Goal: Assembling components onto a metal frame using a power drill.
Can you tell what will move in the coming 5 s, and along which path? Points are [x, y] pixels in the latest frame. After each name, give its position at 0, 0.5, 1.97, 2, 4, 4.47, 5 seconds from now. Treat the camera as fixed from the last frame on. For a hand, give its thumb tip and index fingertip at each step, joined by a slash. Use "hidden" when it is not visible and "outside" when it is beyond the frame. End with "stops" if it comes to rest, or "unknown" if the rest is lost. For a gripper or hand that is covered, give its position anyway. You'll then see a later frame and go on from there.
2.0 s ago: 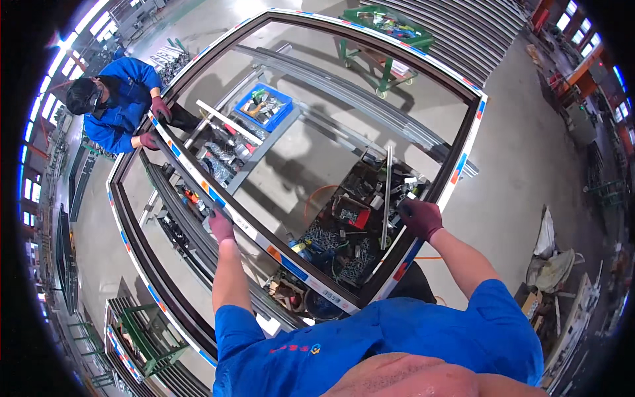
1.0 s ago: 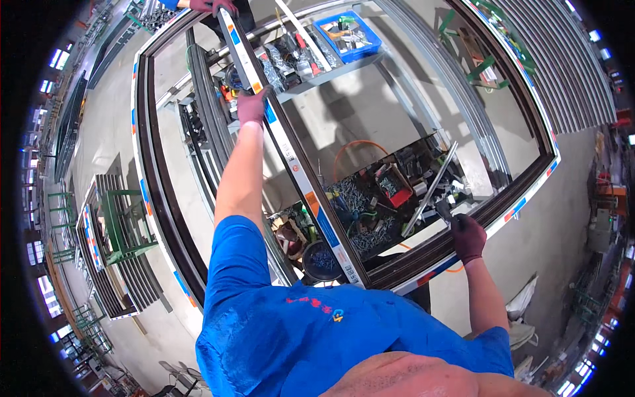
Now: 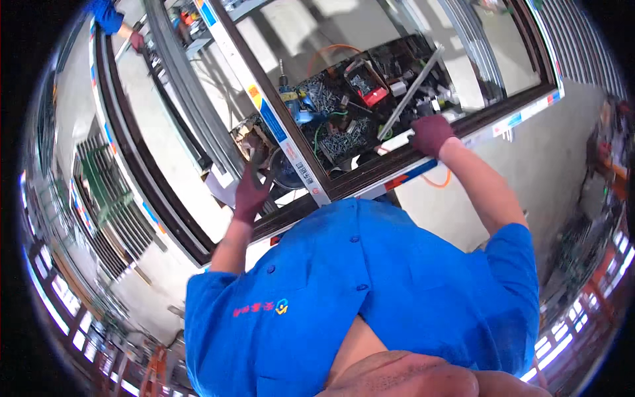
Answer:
large metal window frame with centre bar: [243, 69] [232, 37] stops
mallet with yellowish head and metal shaft: hidden hidden hidden hidden [274, 70] [197, 11] outside
small silver metal block: hidden hidden hidden hidden [204, 110] [203, 48] [204, 28]
left hand: [270, 171]/[259, 156] [303, 209]/[289, 201] [301, 209]/[289, 201] [302, 210]/[290, 203] [205, 117]/[192, 108] [198, 56]/[201, 52] [200, 32]/[205, 28]
right hand: [415, 137]/[420, 134] [373, 122]/[373, 118] [362, 120]/[364, 119] [362, 121]/[362, 121] [298, 102]/[298, 90] outside outside

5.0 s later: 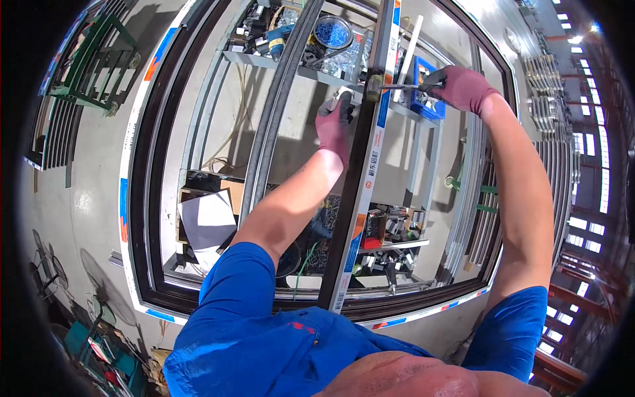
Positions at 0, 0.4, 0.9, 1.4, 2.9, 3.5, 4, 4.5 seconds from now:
mallet with yellowish head and metal shaft: [402, 86] [422, 49] [404, 47] [360, 51] [398, 47] [366, 263] [350, 264] hidden
small silver metal block: [347, 96] [364, 74] [373, 72] [374, 72] [376, 75] [327, 154] hidden hidden
left hand: [344, 97]/[346, 95] [367, 70]/[364, 71] [372, 77]/[365, 82] [378, 77]/[366, 83] [384, 74]/[372, 80] [333, 163]/[315, 144] [305, 262]/[306, 259] [304, 243]/[298, 234]
right hand: [432, 91]/[435, 83] [471, 80]/[469, 62] [446, 72]/[451, 56] [403, 66]/[395, 46] [421, 72]/[419, 52] [371, 276]/[371, 274] [354, 269]/[355, 260] [309, 231]/[308, 221]

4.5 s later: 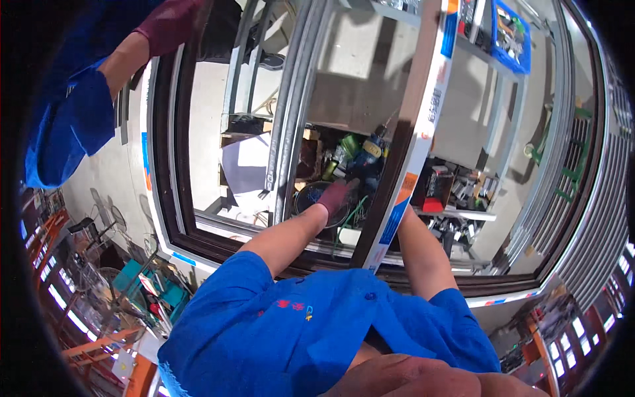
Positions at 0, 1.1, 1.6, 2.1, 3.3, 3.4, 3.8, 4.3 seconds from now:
blue corded power drill: [370, 154] [345, 111] [320, 27] outside outside outside outside outside
left hand: [358, 194]/[355, 182] [331, 137]/[345, 139] [289, 40]/[310, 45] [322, 4]/[336, 4] outside outside outside outside
right hand: [367, 180]/[367, 169] [432, 149]/[431, 138] [434, 93]/[444, 86] [433, 92]/[437, 86] [430, 99]/[439, 87] [435, 99]/[443, 88] stops

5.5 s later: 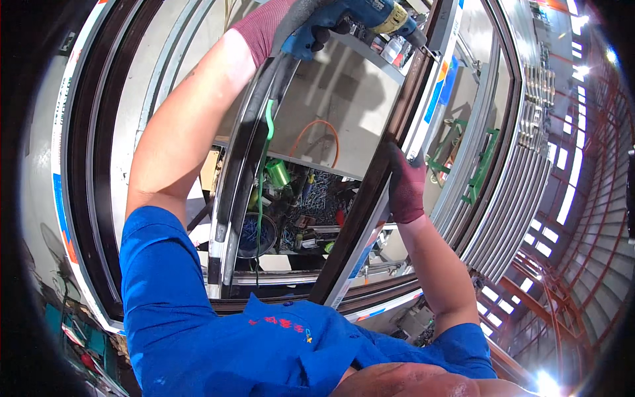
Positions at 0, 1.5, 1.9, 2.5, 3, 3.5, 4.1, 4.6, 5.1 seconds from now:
blue corded power drill: [357, 12] [370, 18] [369, 18] [360, 6] [383, 35] outside outside outside outside
left hand: [342, 13]/[365, 14] outside/[376, 11] [363, 3]/[378, 10] outside/[353, 16] [313, 117]/[323, 47] [88, 90]/[77, 90] [74, 109]/[66, 108] [75, 103]/[67, 105] [76, 103]/[67, 103]
right hand: [394, 147]/[397, 135] [395, 149]/[400, 136] [392, 146]/[398, 132] [391, 141]/[403, 128] [371, 66]/[377, 29] outside outside outside outside

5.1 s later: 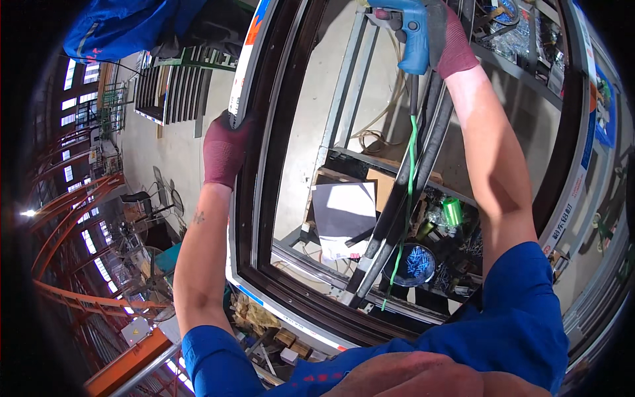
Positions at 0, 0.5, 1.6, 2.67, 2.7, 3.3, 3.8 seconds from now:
blue corded power drill: [409, 22] [403, 28] [428, 31] [412, 35] [402, 34] [416, 29] [521, 126]
left hand: [251, 119]/[242, 116] [251, 120]/[241, 118] [252, 119]/[242, 118] [248, 120]/[239, 120] [249, 118]/[239, 118] [255, 120]/[244, 122] [258, 101]/[243, 99]
right hand: outside outside outside outside outside outside [553, 84]/[506, 96]

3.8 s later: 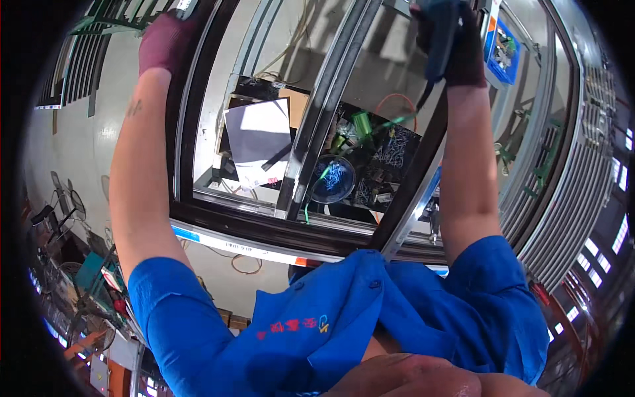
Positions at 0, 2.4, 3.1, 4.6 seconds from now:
blue corded power drill: [439, 28] hidden [351, 134] [351, 134]
left hand: [200, 12]/[177, 18] [312, 170]/[311, 178] [329, 176]/[321, 168] [426, 307]/[428, 294]
right hand: [463, 7]/[428, 10] [449, 250]/[452, 246] [447, 245]/[447, 238] [432, 197]/[426, 192]

